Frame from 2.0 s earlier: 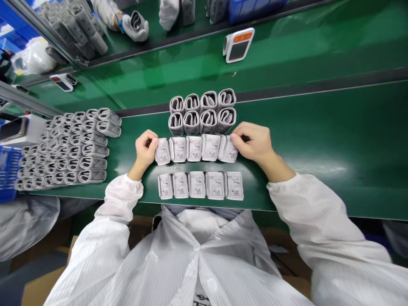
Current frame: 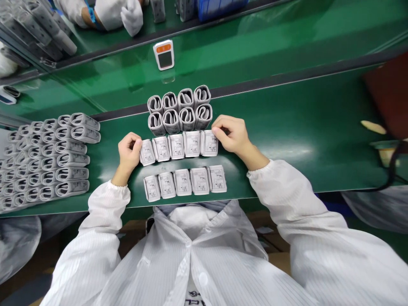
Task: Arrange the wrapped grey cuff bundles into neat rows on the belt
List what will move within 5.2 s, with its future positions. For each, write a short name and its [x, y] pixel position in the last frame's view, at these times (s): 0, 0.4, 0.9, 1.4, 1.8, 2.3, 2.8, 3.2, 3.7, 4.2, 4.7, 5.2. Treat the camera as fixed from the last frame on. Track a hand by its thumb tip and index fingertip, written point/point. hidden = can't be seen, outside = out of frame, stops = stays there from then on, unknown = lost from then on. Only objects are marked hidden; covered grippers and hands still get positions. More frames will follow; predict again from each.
row of five grey cuffs: [184, 182] [184, 182] [184, 182] [190, 169] [187, 169] stops
left hand: [141, 138]/[139, 146] [141, 138]/[139, 146] [144, 193]/[142, 170] [167, 189]/[158, 162] [165, 189]/[154, 159] [162, 186]/[150, 170] [163, 188]/[149, 170] [164, 188]/[144, 160] [165, 188]/[148, 162] [163, 186]/[147, 162] [156, 195]/[137, 165] [155, 194]/[138, 163]
right hand: [212, 128]/[216, 135] [211, 128]/[216, 135] [219, 174]/[219, 164] unknown

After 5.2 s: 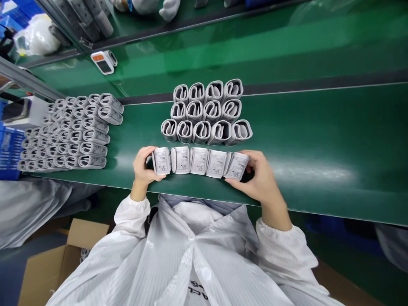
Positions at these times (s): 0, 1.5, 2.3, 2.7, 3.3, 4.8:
row of five grey cuffs: [203, 132] [203, 132] [203, 132] [203, 132] [193, 144] [188, 52]
row of five grey cuffs: [200, 162] [197, 160] [197, 160] [197, 151] [184, 159] [172, 54]
block of eight grey cuffs: [206, 100] [206, 100] [206, 100] [206, 100] [210, 122] [213, 39]
left hand: [165, 181]/[153, 149] [166, 175]/[153, 146] [165, 175]/[152, 145] [166, 161]/[156, 157] [188, 174]/[166, 150] [159, 36]/[150, 15]
right hand: [224, 176]/[237, 155] [224, 176]/[237, 145] [224, 177]/[237, 151] [231, 171]/[235, 162] [215, 115]/[219, 113] [230, 58]/[250, 20]

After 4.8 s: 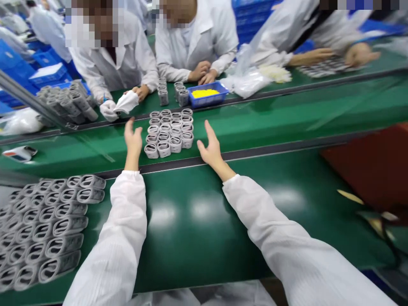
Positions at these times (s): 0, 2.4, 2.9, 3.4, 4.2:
batch of twenty grey cuffs: hidden hidden outside hidden [311, 214]
left hand: [142, 128]/[135, 116] [228, 180]/[224, 156] [231, 182]/[227, 158] [222, 181]/[220, 164] [219, 188]/[219, 172]

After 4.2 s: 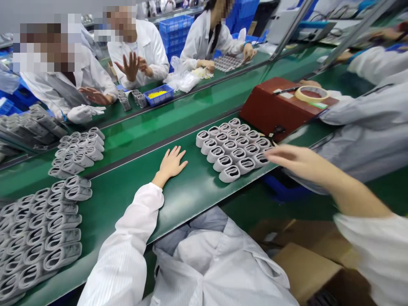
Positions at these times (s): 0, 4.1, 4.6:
batch of twenty grey cuffs: hidden outside [157, 189]
left hand: [187, 161]/[185, 151] [174, 163]/[174, 155] [120, 168]/[132, 164]
right hand: [263, 157]/[265, 160] outside [145, 165]/[148, 167]

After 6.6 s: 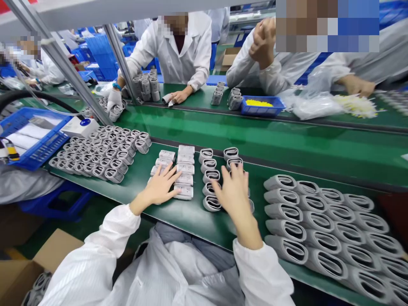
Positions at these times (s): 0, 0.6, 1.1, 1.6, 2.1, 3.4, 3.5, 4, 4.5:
batch of twenty grey cuffs: [199, 175] [200, 179] [192, 176] [190, 178] [196, 195] [208, 190] stops
left hand: [182, 190]/[183, 171] [180, 191]/[182, 175] [180, 185]/[181, 170] [176, 173]/[175, 158] [211, 175]/[222, 163] [184, 149]/[184, 151] [187, 152]/[186, 154] [186, 150]/[189, 147] [187, 151]/[190, 146]
right hand: [214, 179]/[220, 167] [207, 180]/[209, 168] [225, 181]/[226, 168] [211, 184]/[218, 172] [186, 264]/[186, 224] [241, 164]/[239, 164] [238, 166]/[236, 163] [236, 165]/[239, 157] [236, 166]/[244, 156]

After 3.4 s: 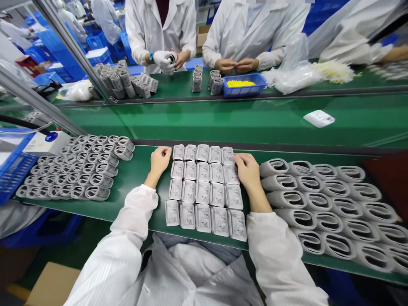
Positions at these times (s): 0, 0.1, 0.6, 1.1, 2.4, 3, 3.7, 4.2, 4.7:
left hand: [171, 148]/[171, 150] [175, 152]/[174, 153] [173, 150]/[176, 146] stops
right hand: [232, 155]/[230, 153] [229, 157]/[227, 153] [227, 156]/[229, 146] stops

